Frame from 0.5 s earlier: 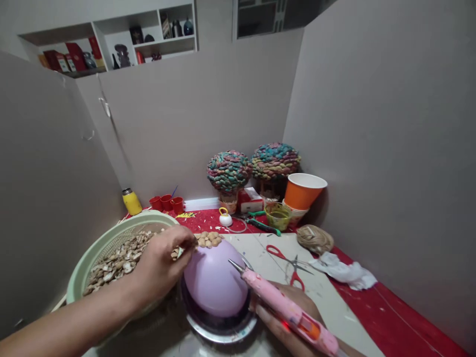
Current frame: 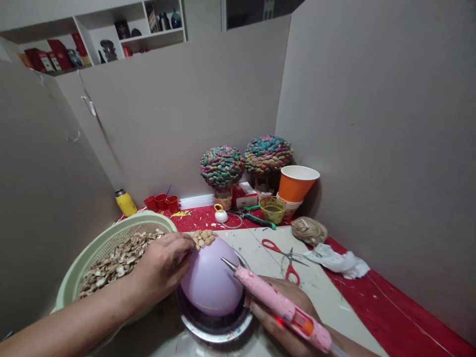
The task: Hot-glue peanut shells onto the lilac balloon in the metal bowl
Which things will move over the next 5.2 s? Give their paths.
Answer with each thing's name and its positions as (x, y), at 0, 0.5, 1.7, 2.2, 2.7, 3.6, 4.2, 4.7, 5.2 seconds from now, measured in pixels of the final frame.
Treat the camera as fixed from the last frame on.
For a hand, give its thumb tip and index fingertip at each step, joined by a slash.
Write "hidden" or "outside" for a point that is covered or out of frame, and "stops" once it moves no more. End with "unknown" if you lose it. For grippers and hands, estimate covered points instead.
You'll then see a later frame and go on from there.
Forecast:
pink hot glue gun: (278, 303) (280, 302) hidden (268, 250) (264, 251) (307, 270) (317, 325) (329, 284) (336, 278)
peanut shell half: hidden hidden (194, 252) (193, 253) (191, 253) outside (268, 335) (279, 304) (281, 285)
left hand: (190, 253)/(196, 256) (192, 251)/(197, 256) (186, 250)/(201, 256) (186, 255)/(191, 259) (186, 253)/(191, 259) outside/(247, 353) (263, 345)/(243, 320) (252, 328)/(243, 311) outside
right hand: (250, 304)/(253, 306) (247, 292)/(241, 286) unknown

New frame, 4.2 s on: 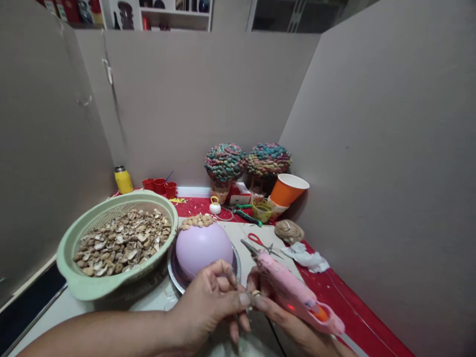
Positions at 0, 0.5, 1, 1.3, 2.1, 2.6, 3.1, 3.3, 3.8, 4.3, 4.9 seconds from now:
pink hot glue gun: (293, 290) (308, 261) (314, 259) (313, 261) (296, 260) (304, 266) (295, 262) (296, 263) (300, 288) (302, 291) (292, 292)
peanut shell half: (254, 295) (265, 275) (269, 262) (268, 264) hidden hidden hidden hidden (261, 300) stops
left hand: (255, 296)/(234, 284) (249, 284)/(239, 275) (198, 353)/(207, 334) (195, 338)/(201, 332) (180, 336)/(186, 341) (169, 321)/(178, 325) (122, 219)/(128, 215) (153, 237)/(150, 242) (275, 300)/(249, 292) (264, 300)/(248, 290) (262, 300)/(251, 291)
right hand: (252, 291)/(251, 291) (268, 265)/(269, 275) (272, 255)/(274, 266) (273, 258)/(273, 270) (261, 254)/(263, 265) (264, 260)/(267, 273) (260, 257)/(262, 268) (262, 259)/(262, 269) (266, 291)/(264, 302) (266, 289)/(264, 293) (265, 291)/(269, 299)

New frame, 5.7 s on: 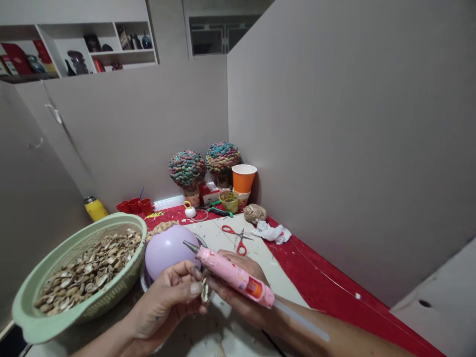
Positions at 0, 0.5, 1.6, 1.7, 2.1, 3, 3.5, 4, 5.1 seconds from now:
pink hot glue gun: (233, 276) (231, 302) (223, 306) (223, 305) (222, 304) (221, 300) (221, 301) stops
peanut shell half: (205, 291) (173, 285) (168, 275) (169, 277) (169, 276) (168, 277) (167, 275) (165, 271) (162, 265)
left hand: (204, 285)/(201, 276) (172, 280)/(171, 274) (167, 274)/(165, 265) (167, 275)/(165, 266) (168, 274)/(165, 265) (167, 277)/(162, 265) (164, 275)/(159, 264) (164, 272)/(158, 259) (162, 266)/(154, 254)
right hand: (207, 276)/(210, 283) (204, 303)/(210, 305) (207, 304)/(213, 308) (208, 306)/(214, 309) (210, 300)/(218, 309) (209, 294)/(224, 306) (207, 295)/(222, 308) (207, 298)/(223, 310) (212, 294)/(210, 304)

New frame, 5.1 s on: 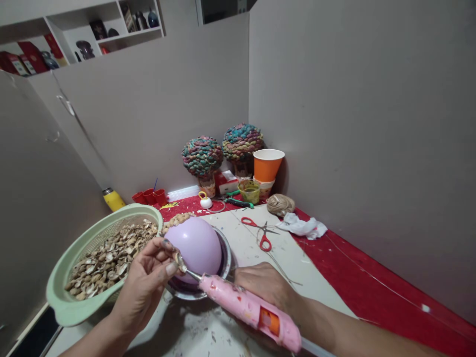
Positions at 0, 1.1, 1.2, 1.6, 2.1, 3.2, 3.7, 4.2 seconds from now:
pink hot glue gun: (245, 307) (246, 305) (247, 305) (245, 304) (243, 305) (247, 294) (252, 245) (242, 260)
peanut shell half: (180, 262) (186, 271) (186, 271) (186, 269) (182, 267) (165, 258) (104, 256) (119, 244)
left hand: (179, 263)/(171, 249) (185, 270)/(177, 257) (185, 270)/(176, 258) (185, 270)/(176, 257) (182, 266)/(172, 255) (159, 257)/(148, 243) (96, 255)/(82, 254) (117, 244)/(110, 247)
right hand: (239, 300)/(234, 305) (233, 301)/(251, 311) (231, 301)/(247, 311) (226, 301)/(234, 309) (226, 294)/(241, 309) (233, 282)/(250, 297) (263, 253)/(264, 250) (202, 224)/(200, 212)

